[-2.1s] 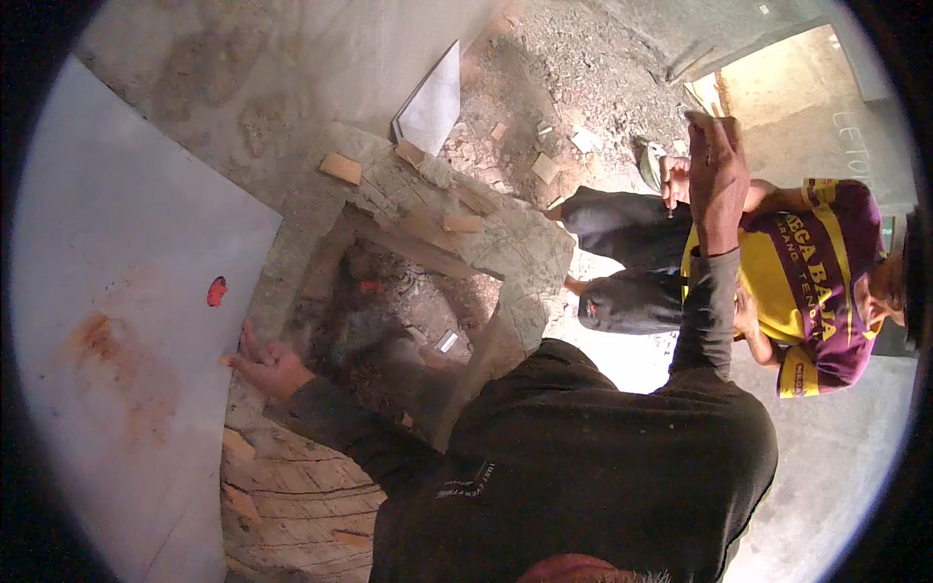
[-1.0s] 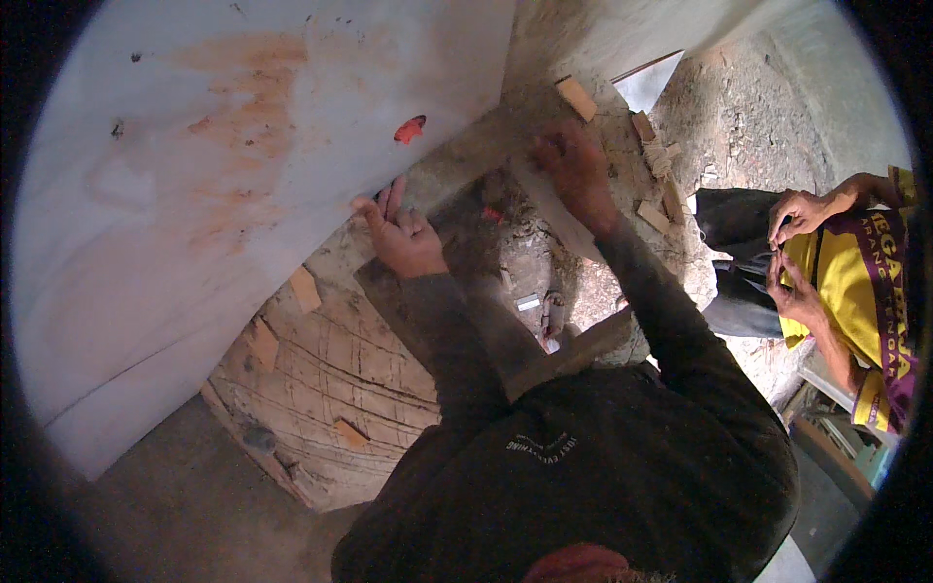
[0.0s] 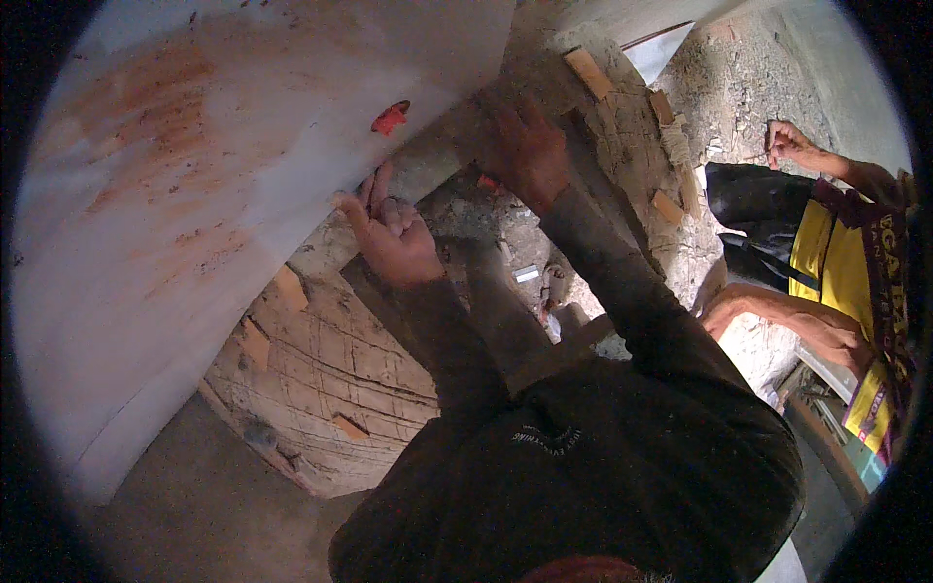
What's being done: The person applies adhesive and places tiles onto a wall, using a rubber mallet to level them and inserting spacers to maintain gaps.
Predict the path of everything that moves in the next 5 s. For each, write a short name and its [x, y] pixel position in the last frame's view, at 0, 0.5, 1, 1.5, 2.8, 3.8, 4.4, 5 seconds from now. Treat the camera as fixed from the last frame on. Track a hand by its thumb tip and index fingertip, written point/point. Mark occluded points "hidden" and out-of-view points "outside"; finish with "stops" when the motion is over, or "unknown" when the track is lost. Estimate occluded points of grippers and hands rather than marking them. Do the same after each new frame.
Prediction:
large white tile with a small hole: [160, 138] [225, 86] [201, 100] [167, 138] [146, 141] [271, 38] [265, 35] [242, 22]
small flat grey spacer: [474, 124] [486, 91] [471, 138] [471, 138] [463, 96] hidden [460, 134] [460, 134]
left hand: [330, 199]/[367, 169] [352, 176]/[364, 159] [359, 189]/[359, 167] [348, 194]/[358, 173] [313, 187]/[353, 163] [272, 302]/[258, 289] [271, 303]/[267, 287] [296, 298]/[267, 275]
right hand: [494, 141]/[492, 102] [489, 114]/[495, 90] outside outside [484, 121]/[485, 94] [439, 154]/[424, 131] [310, 236]/[299, 235] [318, 229]/[309, 218]

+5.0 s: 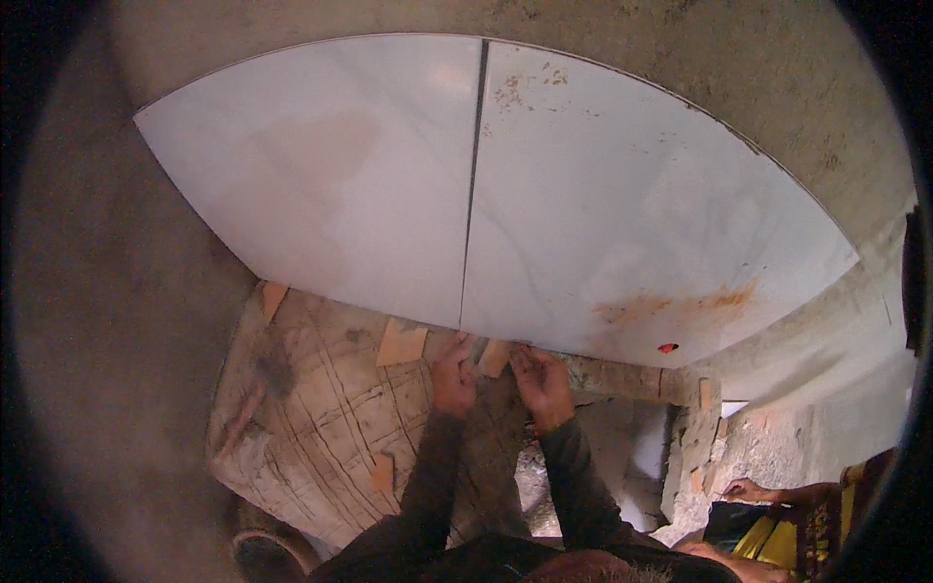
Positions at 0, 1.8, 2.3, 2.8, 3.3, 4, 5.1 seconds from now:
large white tile with a small hole: [634, 233] [626, 264] [626, 264] [591, 226] [595, 229] [619, 214] [640, 271]
rubber mallet with wooden handle: [258, 396] [248, 388] [391, 406] [699, 425] [777, 360] [651, 297] [421, 409]
left hand: [465, 368]/[473, 337] [254, 397]/[241, 385] [414, 418]/[412, 398] [530, 347]/[536, 348] [527, 337]/[531, 338] [542, 339]/[549, 342] [429, 385]/[438, 388]
right hand: [535, 354]/[532, 343] [564, 434]/[560, 423] [532, 477]/[529, 452] [676, 460]/[648, 456] [757, 390]/[734, 391] [659, 341]/[679, 316] [474, 431]/[467, 410]

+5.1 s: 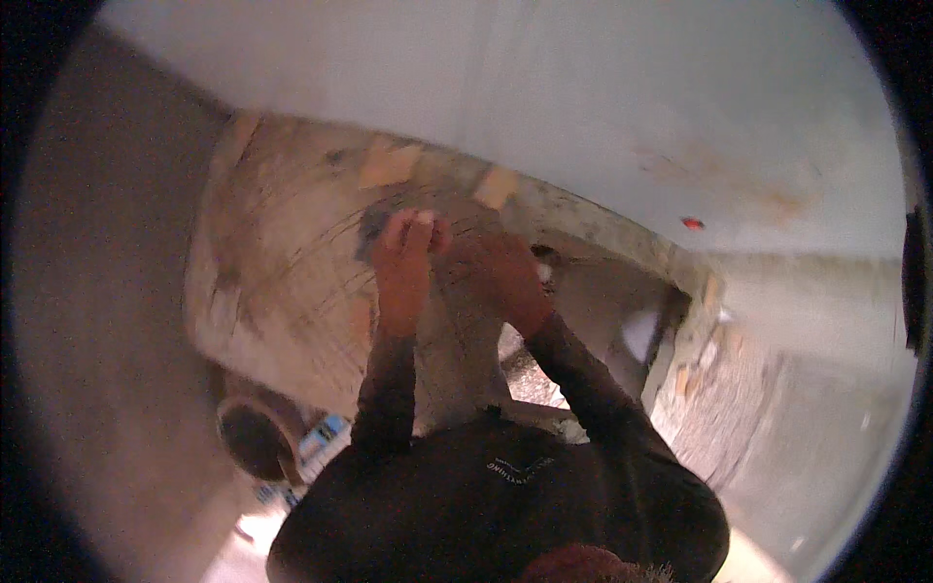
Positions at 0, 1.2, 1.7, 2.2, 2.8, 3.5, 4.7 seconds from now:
large white tile with a small hole: [700, 124] [643, 115] [637, 102] [662, 111] [648, 113] [645, 110] [648, 167]
rubber mallet with wooden handle: [408, 242] [400, 271] stops
left hand: [420, 210]/[432, 215] [505, 187]/[518, 196] [507, 189]/[515, 193] [518, 181]/[521, 187] [522, 189]/[522, 191] [528, 187]/[524, 194] [529, 191]/[539, 203]
right hand: [469, 272]/[463, 246] [851, 239]/[839, 247] [852, 236]/[841, 254] [856, 236]/[845, 256] [856, 248]/[845, 250] [863, 250]/[855, 239] [833, 268]/[824, 260]

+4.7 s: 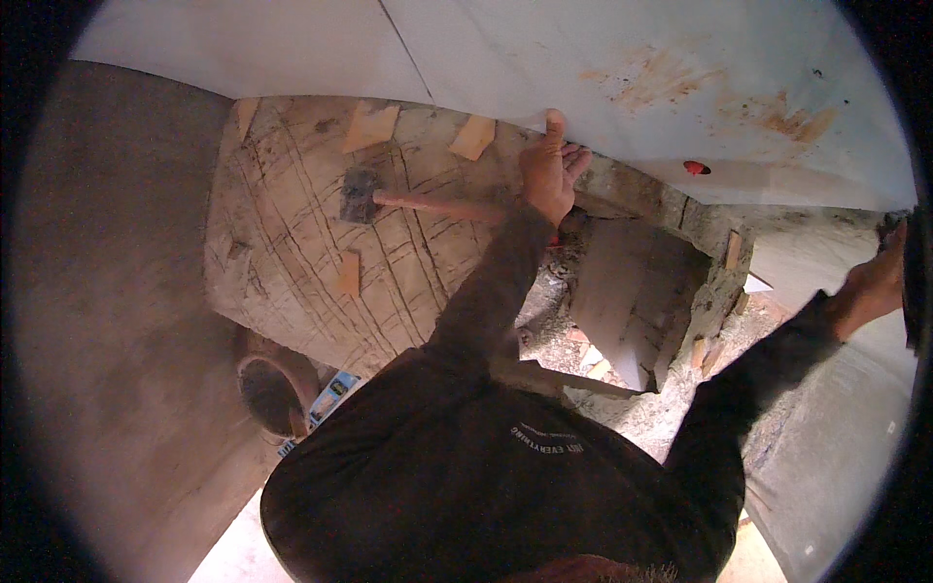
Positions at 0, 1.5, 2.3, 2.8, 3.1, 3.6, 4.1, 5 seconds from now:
large white tile with a small hole: [678, 58] [646, 111] stops
left hand: [550, 113]/[565, 132] [562, 152]/[549, 140] [522, 217]/[524, 198] [465, 335]/[457, 326] [458, 333]/[450, 325] [487, 425]/[477, 408] [456, 487]/[452, 478] [251, 305]/[238, 292]
right hand: [899, 233]/[888, 224] [665, 257]/[668, 247] [594, 229]/[597, 215] [577, 323]/[582, 309] [489, 378]/[496, 357] [519, 432]/[527, 424] [513, 455]/[524, 437] [481, 461]/[481, 450]

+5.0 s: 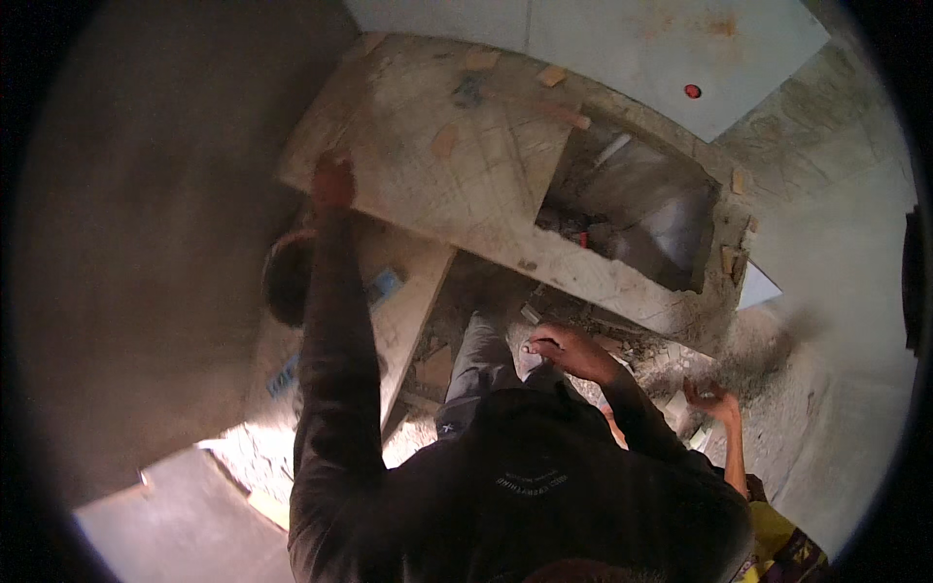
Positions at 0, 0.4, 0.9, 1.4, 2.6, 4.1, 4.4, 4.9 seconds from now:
thin grey cardboard scrap: hidden [331, 145] [505, 83] [533, 99] [606, 86] [474, 57] [479, 64] [510, 101]
small torn cardboard shim: hidden hidden hidden hidden hidden [599, 91] [507, 114] hidden
left hand: [340, 164]/[330, 154] [342, 151]/[319, 138] [499, 78]/[488, 82] [526, 72]/[541, 92] [437, 103]/[422, 84] [479, 54]/[474, 57] [478, 64]/[482, 65] [511, 110]/[508, 104]
right hand: [535, 348]/[534, 343] [537, 245]/[534, 237] [520, 110]/[525, 82] [533, 140]/[535, 133] [633, 94]/[616, 102] [595, 89]/[590, 110] [507, 126]/[510, 138] [524, 90]/[528, 87]

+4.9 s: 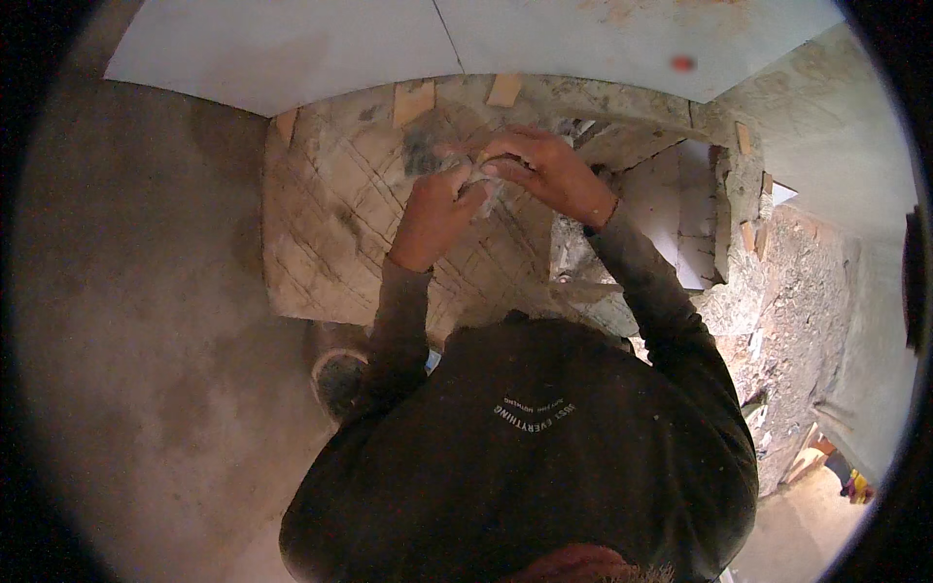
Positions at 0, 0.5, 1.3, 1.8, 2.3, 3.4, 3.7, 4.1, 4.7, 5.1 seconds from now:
large white tile with a small hole: [620, 26] [620, 26] [620, 26] [620, 26] [620, 26] outside outside outside stops
thin grey cardboard scrap: [478, 182] [496, 195] [507, 206] [427, 147] [395, 146] [487, 112] stops
small torn cardboard shim: hidden hidden hidden [547, 154] [566, 129] [515, 88] stops
left hand: [484, 190]/[475, 176] [485, 194]/[467, 197] [499, 211]/[494, 200] [426, 159]/[423, 150] [406, 144]/[400, 140] [475, 102]/[472, 86] stops
right hand: [492, 170]/[493, 159] [499, 164]/[498, 176] [511, 197]/[511, 189] [543, 134]/[541, 153] [581, 128]/[582, 130] [519, 123]/[512, 95] [520, 116]/[509, 92] [516, 112]/[508, 86] [517, 111]/[512, 88] [511, 111]/[505, 88]

